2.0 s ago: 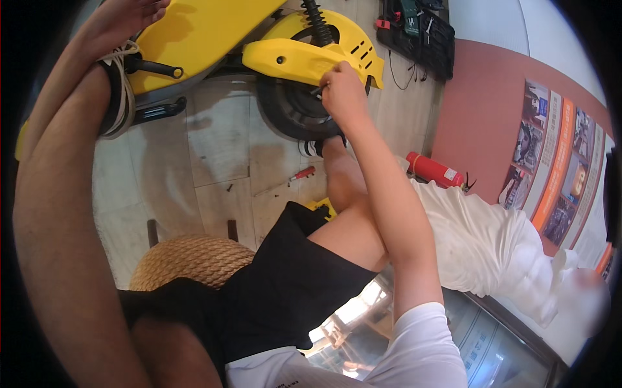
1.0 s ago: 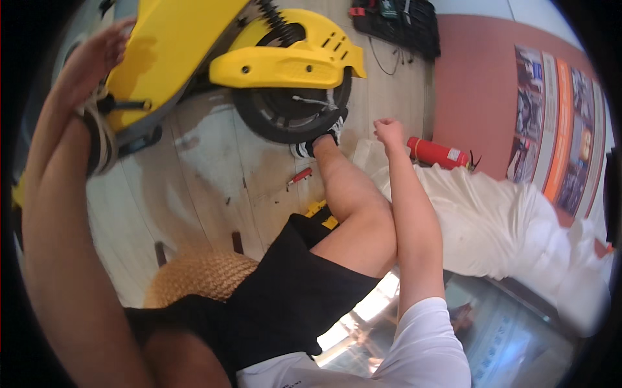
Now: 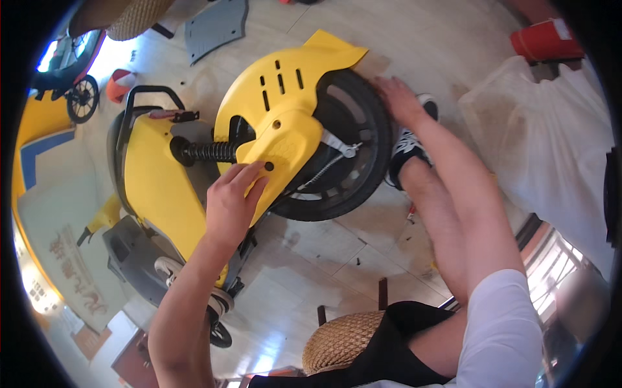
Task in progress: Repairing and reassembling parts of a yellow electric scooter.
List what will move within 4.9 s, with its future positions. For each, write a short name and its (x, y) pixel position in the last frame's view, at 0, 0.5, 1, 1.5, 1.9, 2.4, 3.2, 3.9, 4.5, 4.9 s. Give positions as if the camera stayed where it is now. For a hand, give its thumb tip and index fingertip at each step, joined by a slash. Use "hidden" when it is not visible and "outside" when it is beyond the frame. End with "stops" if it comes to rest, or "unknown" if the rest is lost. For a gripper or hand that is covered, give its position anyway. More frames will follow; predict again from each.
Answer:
black L-shaped hex key: hidden hidden (375, 80) (437, 73) (273, 306) (256, 293) (260, 319) (261, 319) (261, 288) (270, 221)
small black screw: (269, 166) (268, 169) (230, 200) (159, 335) (209, 337) (205, 292) (267, 161) (266, 165) stops
left hand: (263, 179)/(259, 166) (264, 178)/(261, 169) (226, 208)/(220, 203) (167, 322)/(152, 320) (211, 327)/(202, 323) (211, 286)/(204, 282) (271, 162)/(262, 159) (270, 163)/(267, 161) (216, 246)/(214, 232) (222, 237)/(224, 229)
right hand: (380, 99)/(369, 80) (367, 102)/(357, 87) (373, 98)/(374, 97) (461, 75)/(454, 68) (270, 310)/(268, 297) (262, 295)/(269, 290) (280, 316)/(278, 313) (281, 316)/(280, 312) (287, 288)/(286, 286) (287, 219)/(285, 206)

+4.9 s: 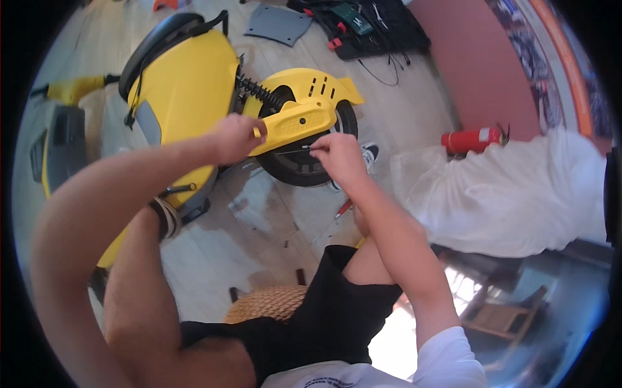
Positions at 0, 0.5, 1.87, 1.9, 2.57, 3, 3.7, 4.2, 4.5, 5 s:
black L-shaped hex key: (297, 150) (317, 118) (311, 109) (313, 107) (322, 102) (334, 110) (335, 123) (301, 141) (310, 135) (295, 137)
small black screw: (302, 121) (302, 121) (302, 121) (302, 121) (302, 121) (314, 121) (314, 120) (292, 128) (300, 125) (293, 128)
left hand: (258, 143)/(255, 141) (175, 156)/(177, 153) (182, 154)/(185, 152) (182, 154)/(185, 151) (184, 153)/(186, 152) (184, 153)/(186, 152) (186, 154)/(189, 152) (188, 156)/(190, 154) stops
right hand: (315, 152)/(315, 145) (321, 124)/(323, 121) (316, 116)/(321, 115) (317, 115)/(322, 115) (318, 111)/(319, 103) (332, 107)/(332, 105) (337, 139)/(344, 137) (295, 156)/(293, 143) (324, 161)/(311, 147) (306, 142)/(295, 141)

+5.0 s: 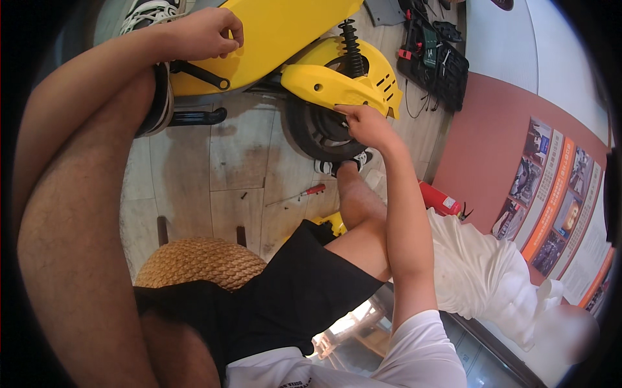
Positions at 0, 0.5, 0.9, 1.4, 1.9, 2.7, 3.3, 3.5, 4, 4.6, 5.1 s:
black L-shaped hex key: (342, 106) (356, 88) (378, 102) (383, 104) (373, 112) (352, 92) (373, 115) (359, 115) (380, 107) (345, 105) (351, 98)
right hand: (351, 119)/(337, 109) (363, 110)/(354, 93) (386, 114)/(379, 93) (388, 106)/(393, 92) (377, 120)/(381, 120) (347, 91)/(341, 94) (384, 128)/(379, 125) (355, 130)/(348, 129) (388, 99)/(385, 93) (348, 113)/(339, 108) (366, 94)/(367, 79)

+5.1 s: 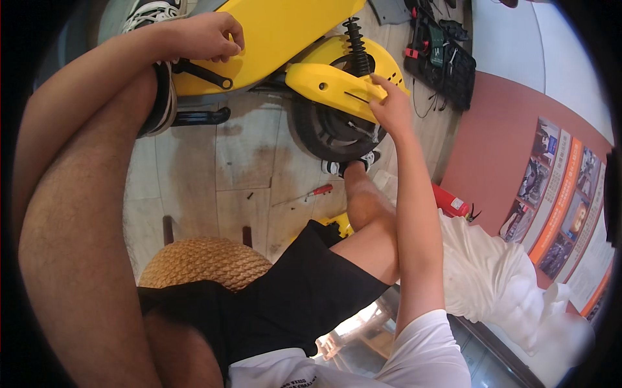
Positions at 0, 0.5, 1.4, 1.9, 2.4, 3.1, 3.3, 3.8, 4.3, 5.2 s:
black L-shaped hex key: (358, 97) (384, 94) (355, 108) (351, 104) (376, 84) (367, 113) (353, 106) (384, 106) (373, 114) (373, 82)
right hand: (373, 93)/(374, 77) (382, 85)/(386, 73) (348, 116)/(346, 114) (352, 113)/(349, 110) (374, 87)/(373, 84) (356, 130)/(353, 127) (354, 113)/(349, 108) (393, 102)/(394, 98) (374, 126)/(373, 126) (369, 89)/(365, 86)

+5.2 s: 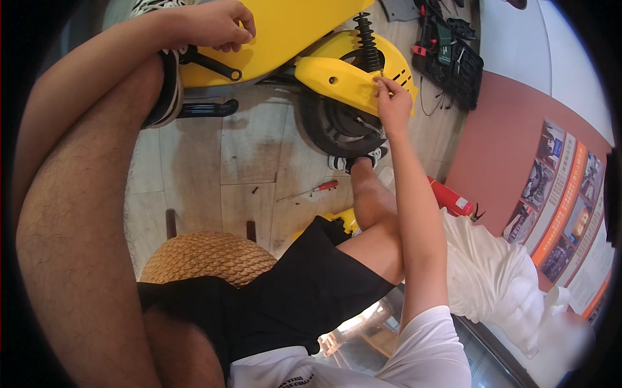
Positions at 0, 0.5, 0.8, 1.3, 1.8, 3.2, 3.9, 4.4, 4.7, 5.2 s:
black L-shaped hex key: (382, 78) (391, 106) (381, 111) (353, 104) (294, 115) hidden (263, 152) (389, 118) (381, 101) (379, 100)
left hand: (246, 38)/(244, 38) (246, 37)/(244, 36) (248, 36)/(246, 36) (250, 34)/(249, 35) (248, 37)/(247, 35) (222, 34)/(223, 32) (231, 31)/(233, 31) (242, 35)/(243, 39) (244, 30)/(245, 34) (245, 26)/(246, 30)
right hand: (378, 84)/(374, 82) (403, 108)/(403, 105) (382, 124)/(380, 123) (351, 109)/(346, 109) (329, 142)/(331, 135) (291, 125)/(296, 117) (266, 157)/(265, 155) (388, 122)/(387, 121) (381, 103)/(385, 103) (378, 102)/(384, 101)

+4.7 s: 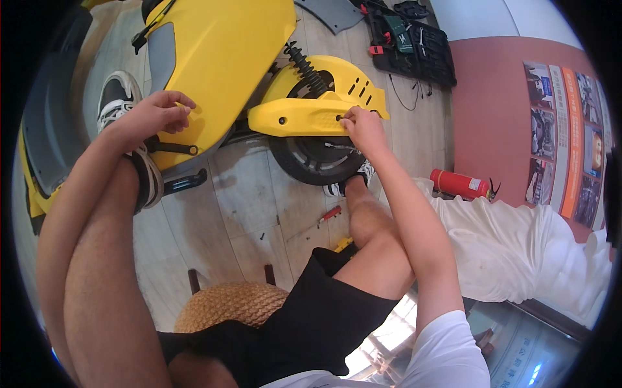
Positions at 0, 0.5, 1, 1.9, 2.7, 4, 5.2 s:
right hand: (344, 121)/(349, 119) (342, 120)/(348, 117) (343, 118)/(346, 117) (346, 122)/(347, 120) (349, 120)/(348, 117) (359, 120)/(362, 115) (332, 144)/(331, 139)

